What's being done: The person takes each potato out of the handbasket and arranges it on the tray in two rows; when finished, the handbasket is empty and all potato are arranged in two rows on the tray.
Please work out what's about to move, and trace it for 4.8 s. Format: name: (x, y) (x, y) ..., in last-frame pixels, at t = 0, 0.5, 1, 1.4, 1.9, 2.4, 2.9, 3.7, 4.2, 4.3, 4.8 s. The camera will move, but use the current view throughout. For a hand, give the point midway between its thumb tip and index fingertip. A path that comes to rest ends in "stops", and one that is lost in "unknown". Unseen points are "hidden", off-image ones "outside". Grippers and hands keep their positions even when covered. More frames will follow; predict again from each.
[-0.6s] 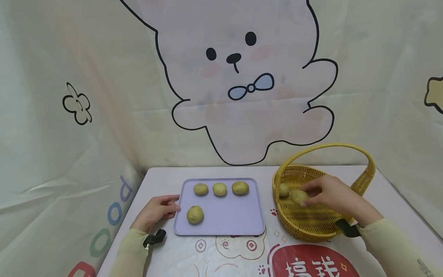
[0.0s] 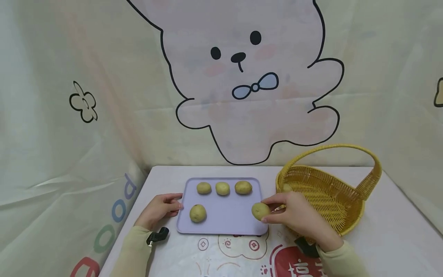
small yellow potato: (261, 211) (229, 211) (220, 213) stops
right hand: (263, 213) (230, 214) (222, 214) (222, 214) (221, 214) (222, 213) (223, 213) (238, 213) (294, 204) (299, 199) (298, 190)

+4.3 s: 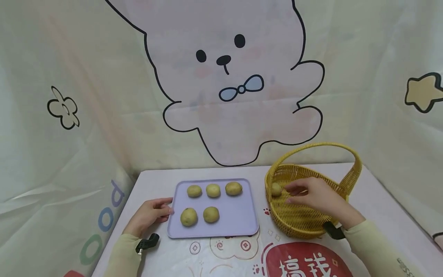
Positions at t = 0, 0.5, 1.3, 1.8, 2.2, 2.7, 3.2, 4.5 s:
small yellow potato: (276, 189) (276, 189) (275, 189) (276, 189) (282, 189) (286, 201) (253, 213) (232, 210)
right hand: (287, 197) (287, 188) (275, 190) (275, 190) (283, 189) (288, 201) (255, 212) (234, 209)

